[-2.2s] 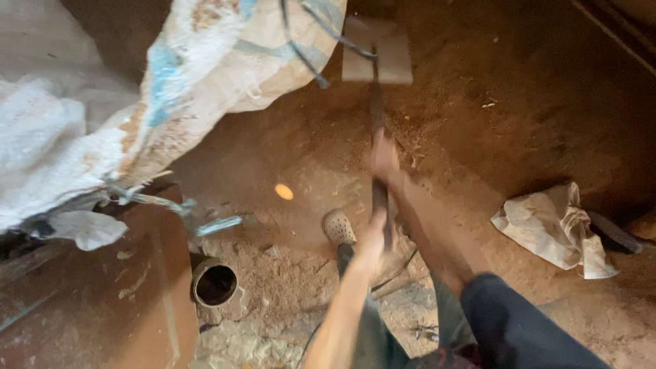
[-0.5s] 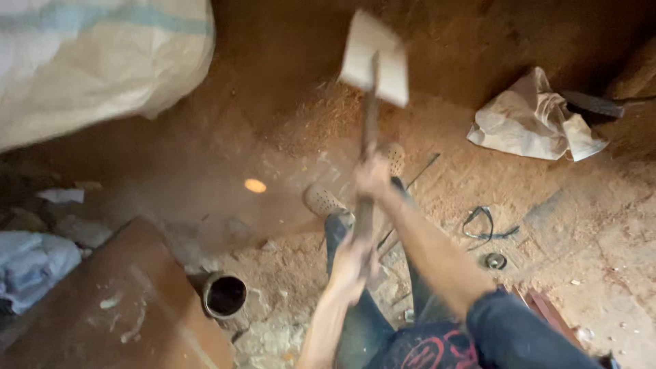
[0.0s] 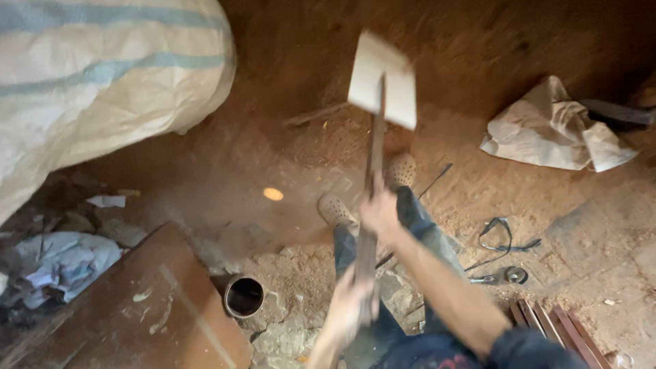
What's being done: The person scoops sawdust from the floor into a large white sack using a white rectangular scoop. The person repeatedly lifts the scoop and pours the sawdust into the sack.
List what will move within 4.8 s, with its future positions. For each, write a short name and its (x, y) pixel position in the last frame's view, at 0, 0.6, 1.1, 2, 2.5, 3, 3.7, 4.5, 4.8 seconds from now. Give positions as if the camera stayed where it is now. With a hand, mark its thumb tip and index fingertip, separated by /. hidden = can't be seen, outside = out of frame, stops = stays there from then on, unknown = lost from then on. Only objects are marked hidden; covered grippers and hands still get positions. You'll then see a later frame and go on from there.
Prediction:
white rectangular scoop with wooden handle: (382, 88) (314, 155) (234, 141) (329, 183) (361, 123) (354, 161) (303, 174) (365, 235) (366, 228)
left hand: (370, 283)/(369, 262) (350, 331)/(351, 311) (261, 287)/(270, 274) (272, 305)/(276, 298) (339, 280)/(339, 273) (354, 260)/(352, 258) (321, 255)/(323, 254) (299, 158)/(288, 140) (316, 127)/(294, 102)
right hand: (366, 193)/(375, 170) (324, 244)/(335, 221) (299, 207)/(298, 184) (421, 215)/(402, 202) (407, 209)/(402, 190) (409, 282)/(407, 257) (316, 215)/(312, 224) (370, 258)/(373, 269) (375, 249)/(382, 258)

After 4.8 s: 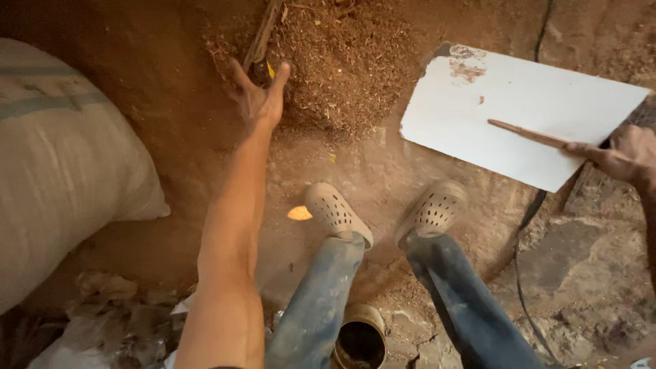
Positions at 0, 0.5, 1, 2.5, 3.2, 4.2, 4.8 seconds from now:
white rectangular scoop with wooden handle: (518, 123) (482, 106) (451, 96) (326, 300) hidden hidden hidden
left hand: (289, 69)/(232, 64) (292, 66)/(231, 52) (295, 54)/(231, 45) outside outside outside outside
right hand: (565, 150)/(592, 150) (531, 130)/(545, 124) (490, 116)/(516, 95) (395, 356)/(421, 326) unknown

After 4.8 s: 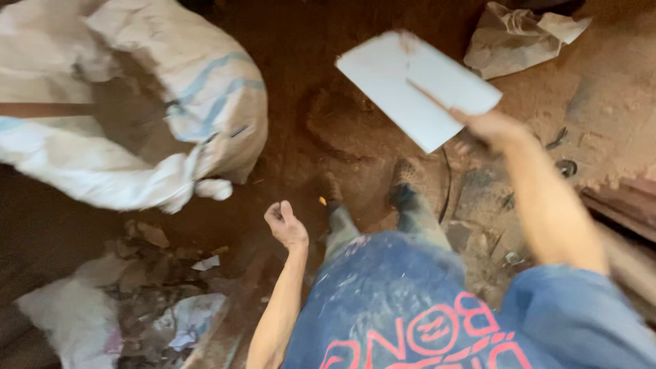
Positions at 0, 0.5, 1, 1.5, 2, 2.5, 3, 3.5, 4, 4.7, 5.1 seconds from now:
white rectangular scoop with wooden handle: (420, 89) (372, 98) (361, 112) (389, 95) (405, 111) (379, 140) (355, 136) (432, 144) (430, 140) (407, 138) (402, 145)
left hand: (283, 202)/(278, 204) (355, 182)/(353, 183) (344, 190)/(343, 192) (343, 192)/(341, 193) (346, 191)/(345, 193) (346, 190)/(346, 191) (334, 191)/(333, 193) (339, 168)/(332, 169) (365, 125)/(343, 123) (360, 117)/(340, 119) (357, 121)/(339, 120)
right hand: (449, 110)/(447, 119) (392, 114)/(395, 123) (370, 130)/(378, 140) (394, 119)/(398, 126) (409, 137)/(410, 143) (388, 160)/(392, 172) (370, 148)/(383, 157) (464, 164)/(483, 172) (464, 148)/(478, 149) (431, 143)/(437, 142) (427, 151)/(434, 154)

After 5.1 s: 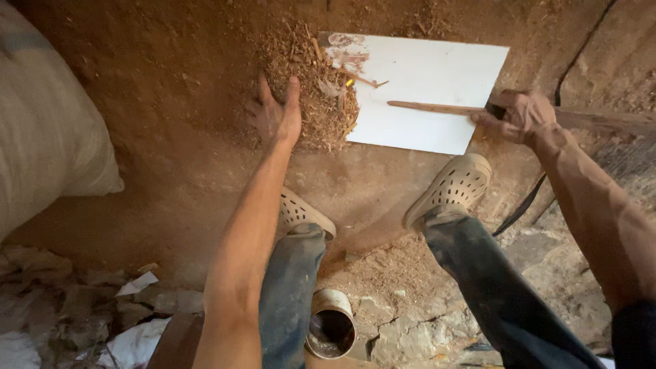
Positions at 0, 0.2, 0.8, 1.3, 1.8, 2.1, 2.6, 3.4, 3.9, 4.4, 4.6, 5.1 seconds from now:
white rectangular scoop with wooden handle: (415, 97) (410, 97) (352, 107) (316, 164) outside hidden hidden hidden (36, 288) (169, 203) (184, 217) (161, 263)
left hand: (296, 79)/(258, 72) (299, 82)/(261, 73) (317, 93)/(279, 76) (247, 290)/(230, 274) outside unknown
right hand: (473, 116)/(489, 111) (470, 120)/(487, 108) (394, 124)/(432, 134) (387, 198)/(402, 172) outside unknown

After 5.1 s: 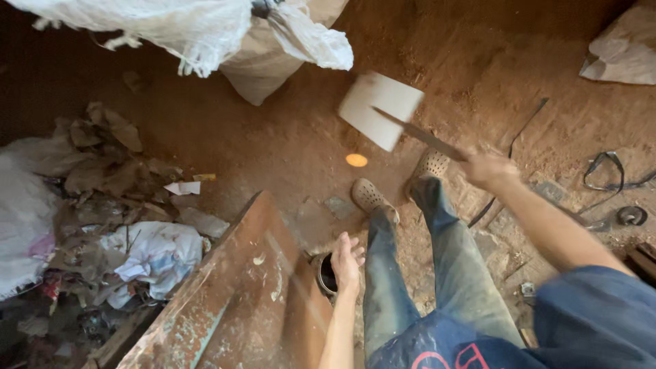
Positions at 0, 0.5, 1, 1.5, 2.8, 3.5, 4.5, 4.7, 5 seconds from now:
white rectangular scoop with wooden handle: (381, 112) (460, 53) (482, 101) (468, 126) (495, 132) (487, 128) (404, 112) (400, 114) (428, 121)
left hand: (343, 238)/(346, 234) (352, 238)/(352, 236) (429, 214)/(429, 214) (472, 200)/(458, 200) (400, 103)/(369, 97) (420, 91)/(392, 81) (419, 110)/(402, 95) (398, 132)/(384, 119) (374, 183)/(357, 175)
right hand: (467, 163)/(458, 147) (476, 141)/(478, 138) (503, 195)/(505, 185) (522, 233)/(522, 214) (522, 139)/(536, 139) (513, 135)/(529, 140) (424, 125)/(433, 132) (424, 128)/(429, 129) (465, 137)/(466, 140)

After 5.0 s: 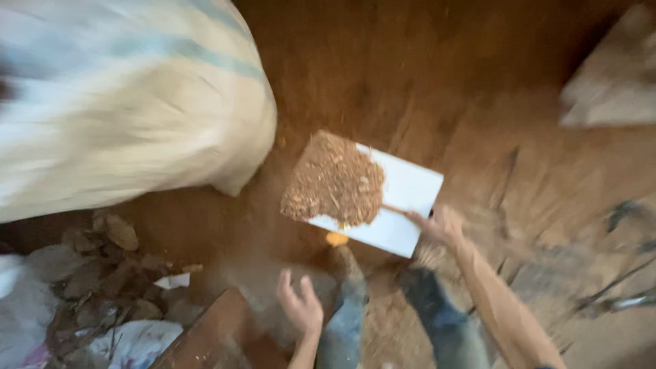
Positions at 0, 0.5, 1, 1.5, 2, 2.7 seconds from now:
white rectangular scoop with wooden handle: (371, 198) (354, 144) hidden hidden outside hidden
left hand: (305, 278)/(286, 270) outside/(51, 368) outside outside outside unknown
right hand: (410, 214)/(420, 212) (457, 218)/(521, 186) unknown

